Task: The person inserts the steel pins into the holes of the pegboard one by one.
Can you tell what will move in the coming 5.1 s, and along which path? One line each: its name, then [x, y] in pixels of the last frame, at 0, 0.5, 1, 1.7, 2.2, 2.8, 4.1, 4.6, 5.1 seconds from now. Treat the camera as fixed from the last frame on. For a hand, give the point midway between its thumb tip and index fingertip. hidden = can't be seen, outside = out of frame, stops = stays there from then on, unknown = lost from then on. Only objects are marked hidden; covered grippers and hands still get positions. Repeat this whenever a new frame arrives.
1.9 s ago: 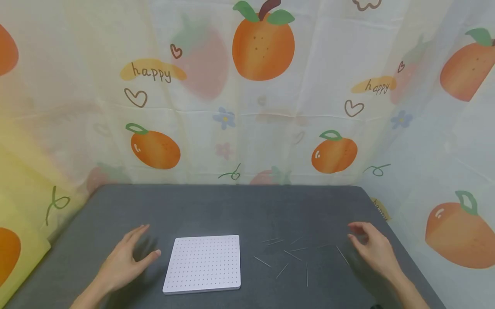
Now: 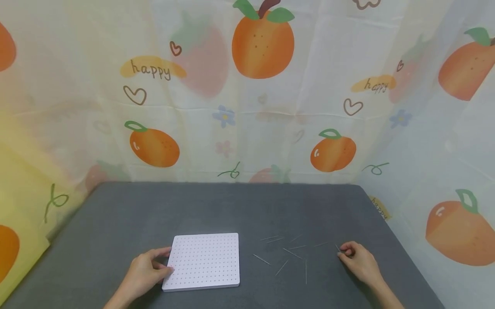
thin steel pin: [339, 248] [338, 249] [338, 251] [337, 250] [338, 244] [326, 239] [273, 232] [251, 235] [236, 238]
right hand: [335, 252] [334, 251] [335, 253] [335, 252] [334, 243] [322, 236] [270, 229] [248, 232] [233, 234]

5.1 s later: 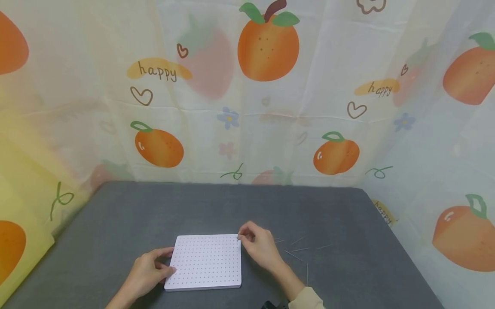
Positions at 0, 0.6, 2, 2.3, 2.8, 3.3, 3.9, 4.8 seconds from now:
thin steel pin: [238, 239] [225, 242] [220, 244] stops
right hand: [236, 235] [222, 239] [217, 242] [216, 242] [219, 243] [227, 239] [243, 243] [287, 236]

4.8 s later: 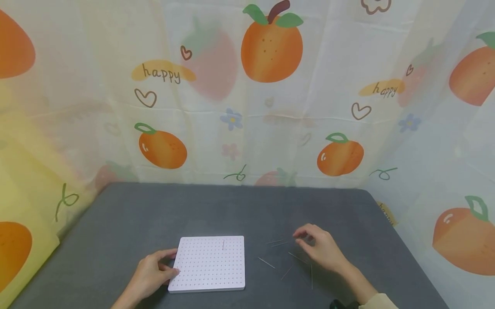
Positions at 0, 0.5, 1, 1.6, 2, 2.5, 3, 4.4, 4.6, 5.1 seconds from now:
thin steel pin: [328, 249] [328, 249] [328, 249] [328, 249] [323, 249] [323, 249] [323, 250] [319, 240] [315, 241] [302, 240]
right hand: [290, 238] [309, 239] [319, 242] [319, 244] [319, 248] [320, 248] [320, 249] [314, 236] [311, 237] [299, 236]

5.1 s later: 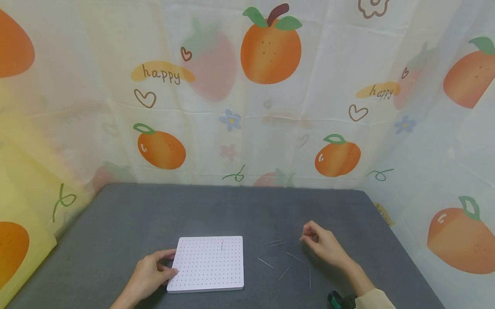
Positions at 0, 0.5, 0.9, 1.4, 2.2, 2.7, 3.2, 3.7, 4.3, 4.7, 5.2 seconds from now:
thin steel pin: [300, 239] [284, 237] [267, 237] [249, 237] [233, 241] stops
right hand: [297, 236] [282, 234] [265, 235] [246, 235] [231, 238] [228, 239] [227, 240] [226, 240] [230, 240] [240, 241] [263, 239]

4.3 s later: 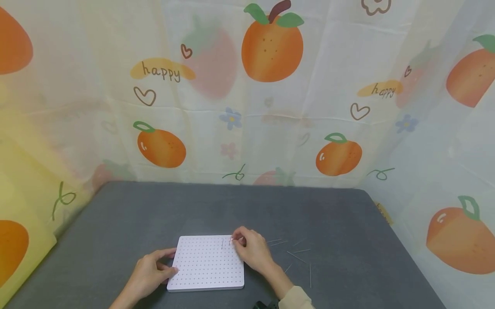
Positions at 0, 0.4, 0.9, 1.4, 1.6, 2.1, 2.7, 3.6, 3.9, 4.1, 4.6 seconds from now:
right hand: [230, 239] [240, 240] [263, 238] [284, 239] [290, 239] [298, 245] [297, 249] [297, 248] [297, 249] [297, 248] [298, 245]

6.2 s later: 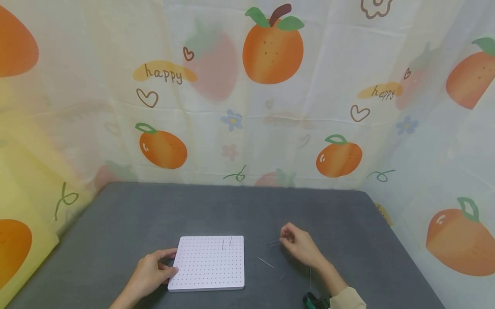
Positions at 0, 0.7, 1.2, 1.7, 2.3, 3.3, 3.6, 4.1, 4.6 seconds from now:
thin steel pin: [280, 239] [253, 238] [237, 244] [228, 247] stops
right hand: [276, 237] [250, 235] [235, 241] [225, 243] [224, 246] [225, 247] [231, 246] [249, 240] [270, 232]

